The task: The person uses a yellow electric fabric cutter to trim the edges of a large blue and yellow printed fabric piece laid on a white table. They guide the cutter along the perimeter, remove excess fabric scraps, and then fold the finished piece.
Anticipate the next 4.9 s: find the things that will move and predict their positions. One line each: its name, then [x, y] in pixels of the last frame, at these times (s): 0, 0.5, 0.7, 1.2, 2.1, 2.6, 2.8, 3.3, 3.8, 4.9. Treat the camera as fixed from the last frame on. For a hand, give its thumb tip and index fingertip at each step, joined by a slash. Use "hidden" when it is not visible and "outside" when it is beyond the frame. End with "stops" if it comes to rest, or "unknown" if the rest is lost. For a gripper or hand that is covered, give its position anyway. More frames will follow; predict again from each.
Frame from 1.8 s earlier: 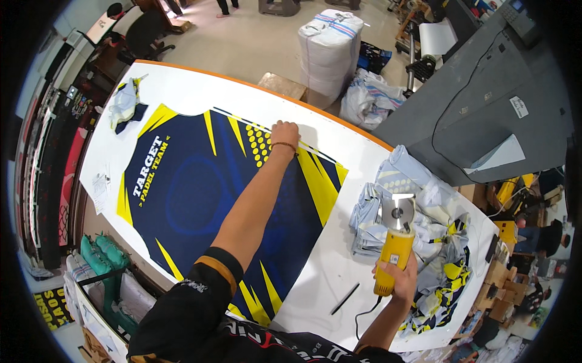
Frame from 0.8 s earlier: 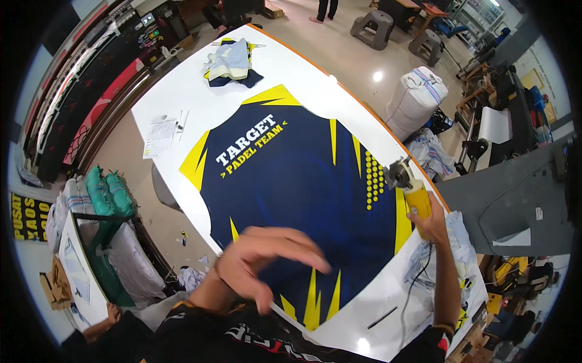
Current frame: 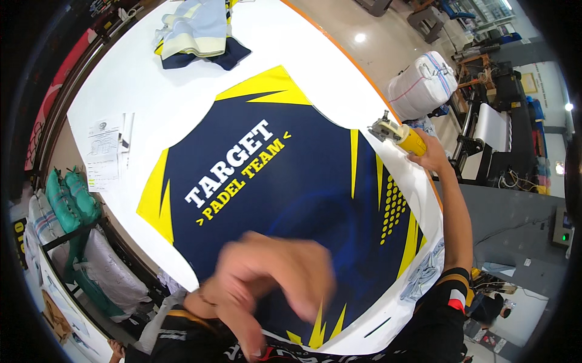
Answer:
yellow electric fabric cutter: [406, 138] [397, 126] [392, 124] [386, 123] [376, 121] [385, 124] [387, 125] [383, 125] [378, 124] [366, 118]
left hand: [222, 351]/[295, 306] [127, 235]/[130, 234] [129, 238]/[132, 236] [132, 237]/[134, 234] [135, 235]/[134, 233] stops
right hand: [411, 157]/[411, 133] [408, 144]/[401, 120] [405, 139]/[396, 115] [399, 139]/[392, 118] [390, 138]/[384, 117] [399, 138]/[392, 113] [401, 140]/[393, 116] [396, 141]/[390, 120] [393, 140]/[388, 121] [377, 140]/[377, 117]

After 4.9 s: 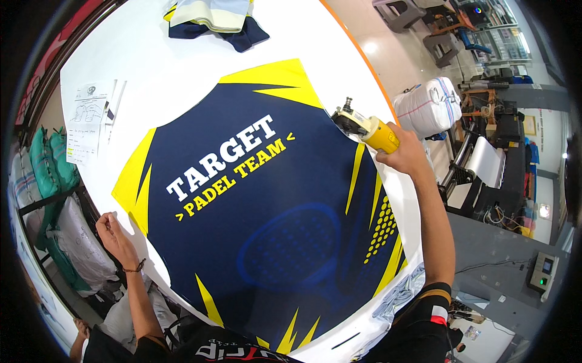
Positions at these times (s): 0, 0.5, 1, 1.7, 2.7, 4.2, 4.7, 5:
yellow electric fabric cutter: [373, 131] [366, 124] [358, 117] [344, 97] [334, 74] [318, 348] [296, 358] [283, 357]
left hand: [110, 218]/[111, 215] [111, 217]/[112, 215] [114, 216]/[114, 214] [117, 216]/[117, 214] [119, 216]/[118, 215] [173, 167]/[163, 156] [149, 262]/[144, 257] [162, 281]/[159, 277]
right hand: [380, 157]/[384, 132] [370, 151]/[378, 128] [361, 146]/[374, 122] [345, 126]/[362, 112] [335, 101]/[353, 91] outside/[313, 344] outside/[292, 356] outside/[280, 357]

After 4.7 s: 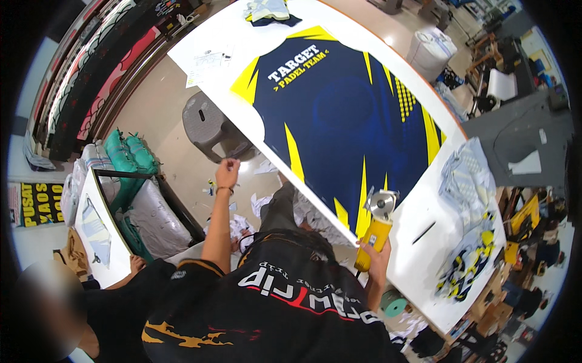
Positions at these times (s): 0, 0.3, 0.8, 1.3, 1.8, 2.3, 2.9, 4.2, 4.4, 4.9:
yellow electric fabric cutter: [376, 229] [364, 236] [372, 264] [375, 270] [385, 253] [382, 249] [383, 246] [378, 237] [377, 236] [375, 232]
left hand: [240, 161]/[235, 163] [246, 194]/[243, 196] [260, 159]/[260, 154] [292, 172]/[295, 160] [307, 231]/[305, 227] [316, 251]/[312, 248] [319, 250]/[315, 246] [360, 241]/[359, 242] [362, 240]/[361, 241] [364, 237]/[363, 237]
right hand: [363, 244]/[373, 231] [350, 255]/[361, 241] [354, 274]/[367, 268] [365, 285]/[380, 274] [387, 270]/[394, 253] [385, 267]/[392, 249] [385, 263]/[392, 249] [381, 254]/[389, 241] [380, 253]/[388, 240] [378, 249]/[386, 234]

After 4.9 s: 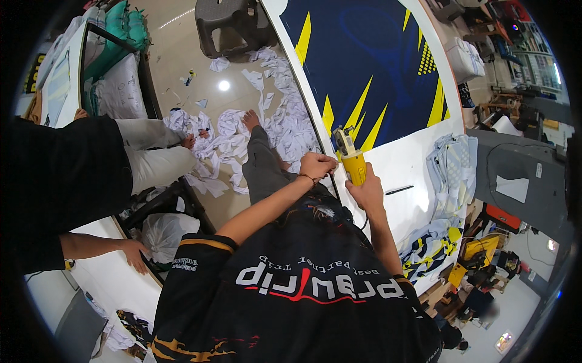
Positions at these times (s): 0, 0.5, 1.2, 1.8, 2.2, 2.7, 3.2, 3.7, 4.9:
yellow electric fabric cutter: [352, 161] [353, 158] [349, 150] [345, 137] [342, 127] [337, 111] [331, 95] [326, 79] [313, 43]
thin navy and yellow fabric strip: [337, 160] [338, 155] [336, 155] [334, 149] [331, 146] [329, 139] [329, 133] [327, 128] [326, 120]
left hand: [336, 163]/[334, 164] [337, 155]/[335, 157] [335, 157]/[336, 159] [336, 158]/[336, 160] [337, 159]/[336, 163] [337, 163]/[336, 166] [339, 165]/[337, 170] [341, 171]/[339, 175] [344, 183]/[339, 189]
right hand: [348, 182]/[362, 169] [348, 180]/[362, 167] [346, 173]/[361, 157] [340, 159]/[356, 146] [338, 149]/[354, 134] [334, 133]/[350, 119] [328, 115]/[345, 105] [324, 98]/[339, 89] [309, 57]/[324, 50]

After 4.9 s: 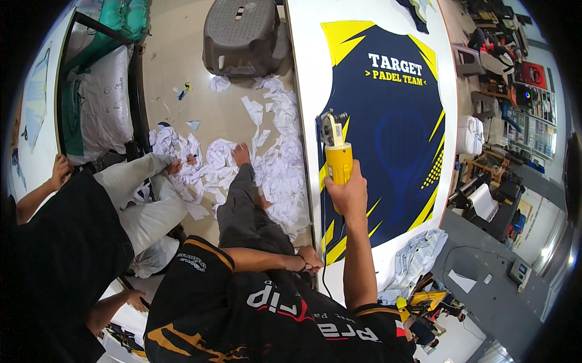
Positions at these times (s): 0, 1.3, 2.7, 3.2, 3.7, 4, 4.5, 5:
yellow electric fabric cutter: [338, 156] [307, 185] [310, 156] [318, 149] [324, 147] [329, 142] [338, 131] [344, 120]
left hand: [323, 265]/[318, 268] [241, 88]/[241, 87] [208, 70]/[206, 72] [209, 77]/[207, 78] [206, 82]/[203, 84] [203, 89]/[200, 91] [200, 95]/[197, 97] [198, 102]/[196, 103]
right hand: [329, 178]/[346, 167] [291, 208]/[309, 201] [286, 156]/[306, 167] [294, 150]/[317, 163] [304, 156]/[330, 160] [310, 154]/[335, 156] [321, 145]/[339, 147] [329, 136]/[348, 136]

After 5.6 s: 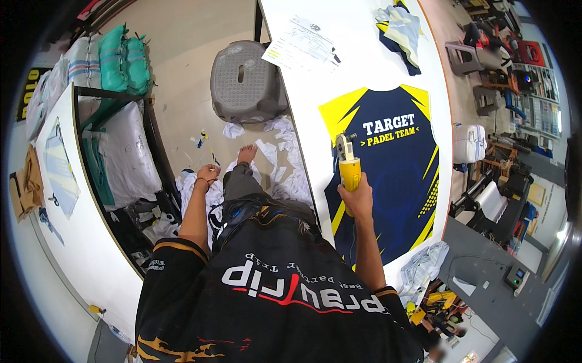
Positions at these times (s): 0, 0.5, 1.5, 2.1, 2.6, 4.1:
yellow electric fabric cutter: [349, 168] [348, 154] [331, 119] [335, 228] [308, 243] [317, 233]
curved navy and yellow fabric scrap: hidden hidden hidden [332, 145] [318, 159] hidden
left hand: [219, 169]/[217, 170] [218, 171]/[217, 174] [214, 165]/[214, 167] [287, 127]/[294, 114] [274, 162]/[287, 149] [309, 136]/[314, 110]
right hand: [341, 186]/[355, 178] [342, 173]/[356, 164] [327, 145]/[342, 133] [313, 234]/[328, 232] [288, 246]/[300, 244] [298, 241]/[309, 238]

